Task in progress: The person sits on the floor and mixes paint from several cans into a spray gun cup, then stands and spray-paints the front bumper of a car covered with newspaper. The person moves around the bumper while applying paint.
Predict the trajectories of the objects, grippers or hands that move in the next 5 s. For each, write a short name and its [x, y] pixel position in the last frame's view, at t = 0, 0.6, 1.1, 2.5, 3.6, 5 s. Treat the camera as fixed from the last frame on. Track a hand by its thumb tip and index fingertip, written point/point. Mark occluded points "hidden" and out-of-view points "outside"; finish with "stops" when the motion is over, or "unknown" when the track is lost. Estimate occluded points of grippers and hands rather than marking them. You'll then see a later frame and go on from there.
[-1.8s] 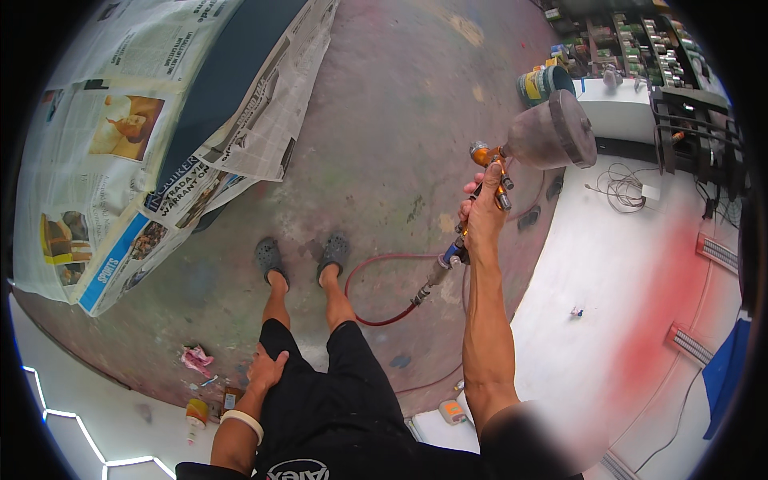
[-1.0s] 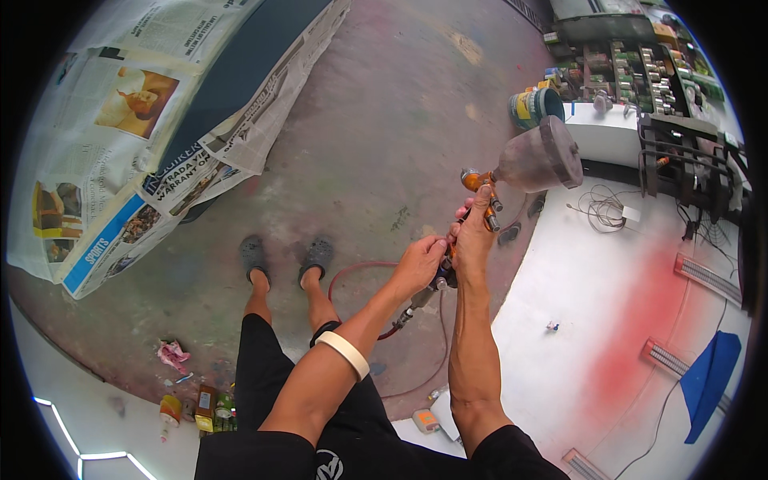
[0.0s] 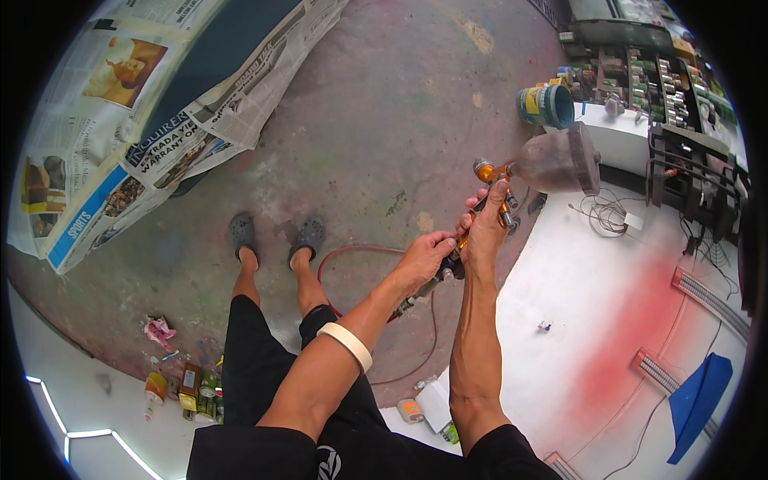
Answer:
orange spray gun with gray paint cup: [510, 173] [510, 173] [468, 169] [215, 148] [312, 104] outside
left hand: [454, 239]/[461, 241] [455, 240]/[464, 242] [324, 286]/[316, 271] [269, 339]/[243, 314] [265, 334]/[237, 309] outside/[441, 469]
right hand: [506, 183]/[482, 196] [504, 186]/[481, 197] [458, 192]/[432, 191] [203, 182]/[228, 204] [295, 141]/[301, 155] outside/[577, 479]

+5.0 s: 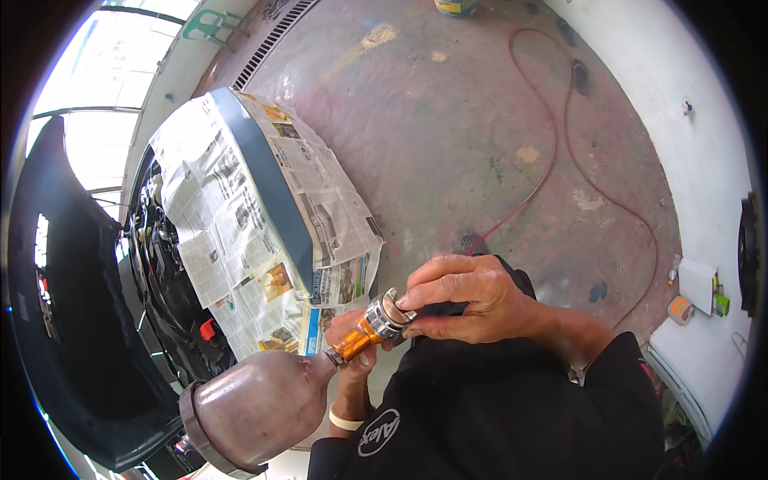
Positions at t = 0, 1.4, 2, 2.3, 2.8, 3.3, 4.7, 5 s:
orange spray gun with gray paint cup: [334, 358] [591, 137] [636, 163] [608, 150] [587, 147] [570, 141] [320, 267] [314, 254]
left hand: [365, 354]/[385, 323] [608, 183]/[598, 200] [646, 192]/[636, 212] [631, 191]/[619, 202] [596, 182]/[579, 199] [580, 208]/[537, 155] [469, 346]/[455, 345] [467, 345]/[454, 344]
right hand: [416, 329]/[401, 302] [618, 166]/[587, 125] [656, 200]/[629, 155] [628, 182]/[608, 158] [570, 233]/[560, 221] [528, 198]/[529, 162] [323, 279]/[346, 276] [317, 266]/[340, 265]

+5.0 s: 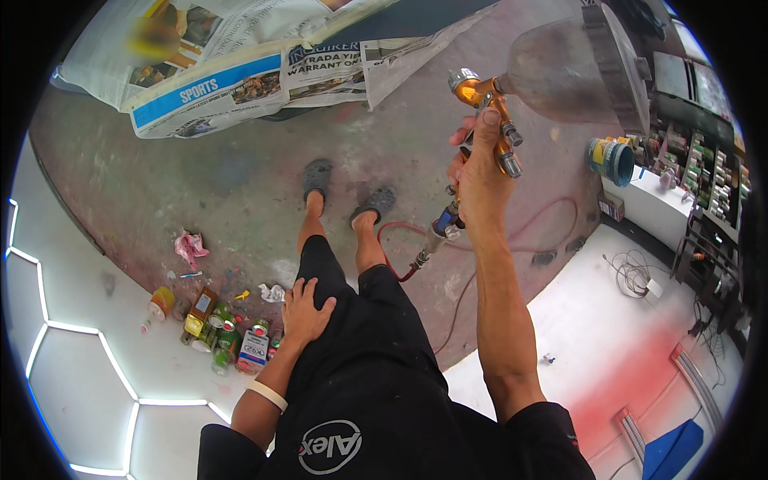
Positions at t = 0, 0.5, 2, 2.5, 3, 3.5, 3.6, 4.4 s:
orange spray gun with gray paint cup: [497, 91] [392, 83] [555, 68] [515, 8] outside [600, 5] [593, 14] [571, 41]
left hand: [332, 301]/[312, 278] [333, 301]/[313, 279] [548, 182]/[549, 174] [488, 178]/[480, 160] [452, 202]/[439, 192] stops
right hand: [489, 107]/[459, 130] [396, 101]/[379, 130] [580, 95]/[548, 117] [531, 17]/[505, 57] outside/[571, 11] [595, 12]/[587, 29] [586, 21]/[579, 37] [565, 50]/[557, 64]

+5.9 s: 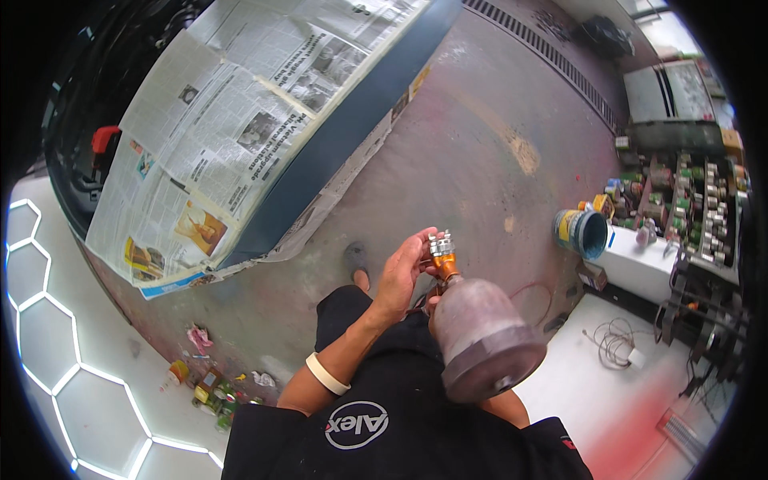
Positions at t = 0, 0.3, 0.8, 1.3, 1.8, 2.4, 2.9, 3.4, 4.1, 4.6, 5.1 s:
orange spray gun with gray paint cup: [454, 282] [489, 219] [572, 203] [590, 186] [579, 211] [586, 188] [541, 11] outside outside outside [402, 58]
left hand: [422, 247]/[436, 236] [481, 257]/[457, 212] [573, 220]/[564, 195] [584, 205]/[576, 183] [577, 226]/[567, 208] [586, 209]/[566, 182] [546, 221]/[518, 225] [554, 233]/[535, 244] [558, 222]/[542, 234] [553, 238]/[541, 246] [551, 280]/[544, 286]
right hand: [428, 290]/[435, 269] [476, 244]/[474, 220] [568, 156]/[543, 163] [583, 145]/[567, 155] [581, 166]/[563, 181] [583, 207]/[564, 197] [546, 19]/[535, 28] outside outside outside/[486, 12] [407, 62]/[416, 81]

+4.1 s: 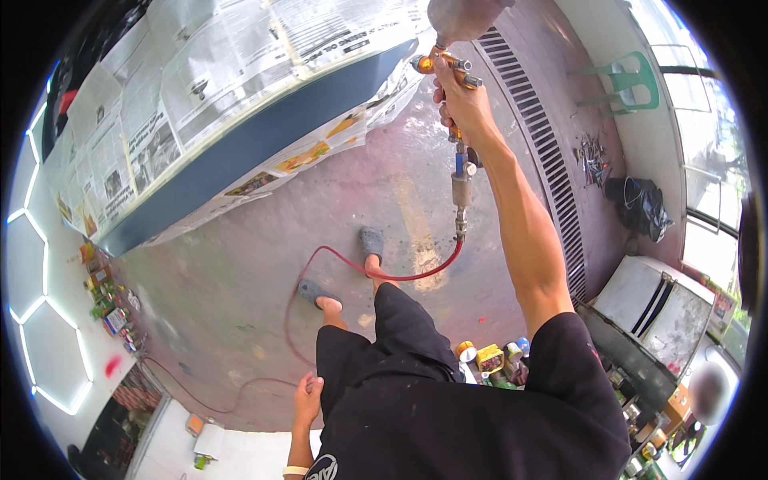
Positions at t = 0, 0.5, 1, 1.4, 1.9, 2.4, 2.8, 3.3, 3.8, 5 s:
orange spray gun with gray paint cup: [442, 55] [282, 110] [149, 206] [127, 249] [237, 149] [445, 75] [397, 131] [226, 220] [209, 266] [449, 152]
left hand: [320, 379]/[311, 373] [318, 383]/[313, 377] [315, 403]/[315, 400] [311, 406]/[313, 403] [306, 395]/[306, 391] [319, 384]/[315, 380] [320, 386]/[315, 382] [313, 402]/[313, 398] [312, 407]/[312, 402] [354, 377]/[347, 377]
right hand: [439, 62]/[435, 90] [279, 121]/[302, 143] [146, 217]/[169, 223] [126, 262]/[149, 266] [230, 168]/[248, 179] [434, 88]/[433, 111] [385, 150]/[384, 168] [226, 241]/[239, 253] [209, 283]/[209, 275] [422, 173]/[419, 159]

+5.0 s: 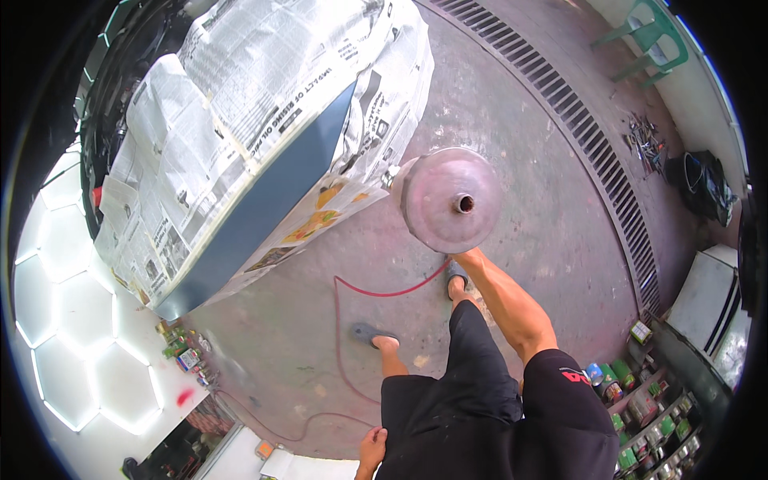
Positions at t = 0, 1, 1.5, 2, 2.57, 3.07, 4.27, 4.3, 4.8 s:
orange spray gun with gray paint cup: [442, 202] [408, 60] [329, 111] [200, 238] [147, 297] [131, 311] [153, 322] [153, 321] [179, 335]
left hand: [383, 430]/[380, 428] [402, 421]/[398, 417] [404, 418]/[402, 412] [395, 438]/[399, 433] [400, 455]/[407, 451] [372, 448]/[377, 444] [273, 452]/[279, 451] [269, 451]/[275, 451] [234, 435]/[242, 434]
right hand: [411, 235]/[407, 219] [409, 75]/[412, 86] [331, 141]/[356, 153] [204, 245]/[232, 253] [148, 300]/[164, 302] [132, 314]/[144, 314] [156, 332]/[165, 329] [157, 332]/[165, 329] [183, 341]/[185, 339]

